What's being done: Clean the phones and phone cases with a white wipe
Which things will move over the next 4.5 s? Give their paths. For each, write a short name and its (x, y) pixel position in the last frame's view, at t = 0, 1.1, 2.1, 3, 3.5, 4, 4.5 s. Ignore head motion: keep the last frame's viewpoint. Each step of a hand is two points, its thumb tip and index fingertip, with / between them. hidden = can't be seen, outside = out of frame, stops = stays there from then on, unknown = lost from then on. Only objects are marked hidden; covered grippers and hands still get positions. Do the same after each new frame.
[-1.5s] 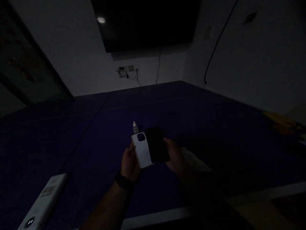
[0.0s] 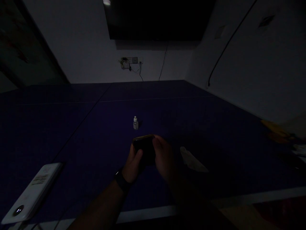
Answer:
blue smartphone: (145, 150) (146, 140) (163, 146) (153, 142) (168, 146) (188, 141) (176, 144)
patterned phone case: (144, 148) (140, 140) (149, 152) (139, 145) (144, 148) (156, 143) (157, 146)
left hand: (141, 149)/(142, 139) (135, 144)/(135, 137) (146, 154)/(147, 145) (134, 145)/(132, 141) (138, 151)/(137, 145) (148, 149)/(149, 145) (144, 148)/(157, 147)
right hand: (152, 138)/(146, 140) (157, 143)/(153, 139) (146, 154)/(143, 147) (152, 148)/(148, 139) (161, 149)/(152, 145) (167, 142)/(155, 134) (164, 138)/(152, 135)

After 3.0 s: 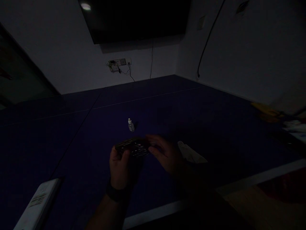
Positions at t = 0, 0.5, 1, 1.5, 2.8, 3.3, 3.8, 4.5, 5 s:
blue smartphone: (134, 147) (151, 149) (167, 142) (152, 148) (141, 159) (143, 171) stops
patterned phone case: (134, 148) (140, 150) (151, 144) (153, 146) (146, 155) (147, 155) hidden hidden hidden
white wipe: (191, 153) (191, 153) (191, 153) (191, 153) (191, 153) (183, 155) (173, 158) (151, 161) (149, 157)
left hand: (129, 149)/(127, 145) (135, 155)/(133, 148) (144, 150)/(146, 146) (140, 150)/(154, 147) (139, 160)/(140, 163) (140, 164)/(140, 165) (156, 158)/(156, 150) (146, 155)/(143, 157) (142, 150)/(142, 155)
right hand: (148, 149)/(143, 140) (157, 149)/(147, 146) (162, 140)/(150, 134) (159, 136)/(148, 135) (151, 147)/(150, 150) (172, 141)/(173, 141) (172, 147)/(174, 150) (155, 149)/(151, 153) (156, 139)/(155, 144)

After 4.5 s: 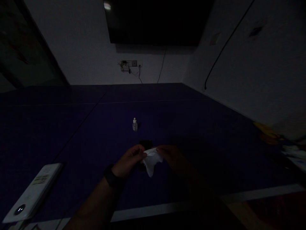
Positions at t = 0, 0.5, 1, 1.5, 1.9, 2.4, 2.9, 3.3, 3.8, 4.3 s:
white wipe: (152, 160) (151, 156) (155, 157) (150, 153) (153, 150) (150, 153) (149, 155) (151, 152) (162, 163) (150, 153)
left hand: (148, 154)/(145, 155) (146, 148)/(144, 153) (142, 148)/(145, 152) (144, 155)/(145, 144) (141, 147)/(139, 144) (138, 149)/(134, 137) (137, 145)/(138, 150) (143, 151)/(139, 145) (155, 176)/(159, 160) (153, 154)/(151, 144)
right hand: (156, 149)/(152, 153) (159, 140)/(157, 145) (155, 144)/(154, 148) (161, 143)/(160, 139) (163, 148)/(164, 139) (165, 150)/(161, 143) (164, 144)/(162, 145) (160, 142)/(163, 145) (160, 142)/(158, 140) (159, 150)/(158, 137)

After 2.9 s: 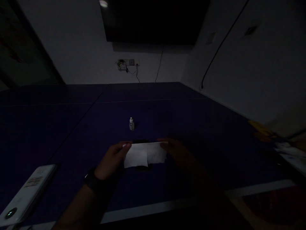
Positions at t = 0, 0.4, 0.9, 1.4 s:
white wipe: (145, 154) (147, 151) (157, 162) (145, 152)
left hand: (133, 145)/(135, 150) (139, 150)/(136, 144) (151, 176)/(155, 159) (148, 153)/(147, 143)
right hand: (160, 143)/(159, 144) (157, 141)/(159, 144) (155, 141)/(154, 139) (155, 149)/(155, 137)

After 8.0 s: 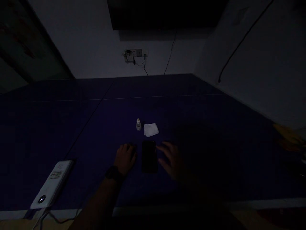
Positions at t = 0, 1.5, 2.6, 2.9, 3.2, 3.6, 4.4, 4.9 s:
blue smartphone: (149, 157) (148, 149) (146, 148) (147, 146) (147, 153) (144, 156) (145, 161) (145, 164)
patterned phone case: (149, 157) (148, 149) (146, 148) (147, 146) (147, 150) (144, 153) (145, 160) (145, 163)
left hand: (134, 152)/(136, 148) (143, 146)/(144, 140) (135, 140)/(142, 135) (140, 139)/(143, 134) (140, 147)/(143, 147) (139, 152)/(144, 151) (143, 161)/(144, 164) (143, 164)/(145, 167)
right hand: (161, 157)/(158, 148) (158, 146)/(152, 142) (151, 141)/(145, 144) (152, 136)/(145, 136) (151, 150)/(147, 149) (147, 154)/(146, 157) (146, 162)/(144, 165) (146, 165)/(144, 168)

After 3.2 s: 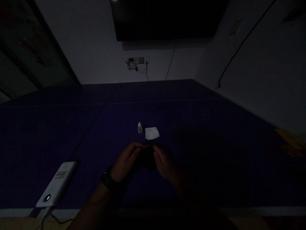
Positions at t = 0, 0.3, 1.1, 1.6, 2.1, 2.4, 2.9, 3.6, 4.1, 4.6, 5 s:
blue smartphone: (148, 155) (145, 158) (145, 162) (146, 165) (147, 167) (147, 168) (150, 170) (152, 170) (154, 173) (157, 178) (156, 178)
patterned phone case: (148, 152) (145, 155) (145, 162) (146, 164) (147, 167) (147, 167) (149, 169) (151, 169) (151, 168) stops
left hand: (142, 149)/(144, 149) (140, 154)/(145, 154) (144, 163)/(145, 166) (144, 166)/(146, 168) (145, 170)/(146, 172) (146, 170)/(147, 174) (151, 171)/(149, 179) (153, 172)/(151, 179) (152, 170)/(150, 177) (157, 170)/(154, 179) (157, 169)/(155, 176)
right hand: (152, 153)/(148, 152) (148, 156)/(147, 159) (147, 164)/(145, 167) (147, 167)/(145, 170) (148, 170)/(146, 173) (149, 171)/(147, 174) (155, 168)/(150, 176) (159, 170)/(156, 177) (148, 191)/(156, 171) (147, 182)/(157, 174) (145, 184)/(155, 171)

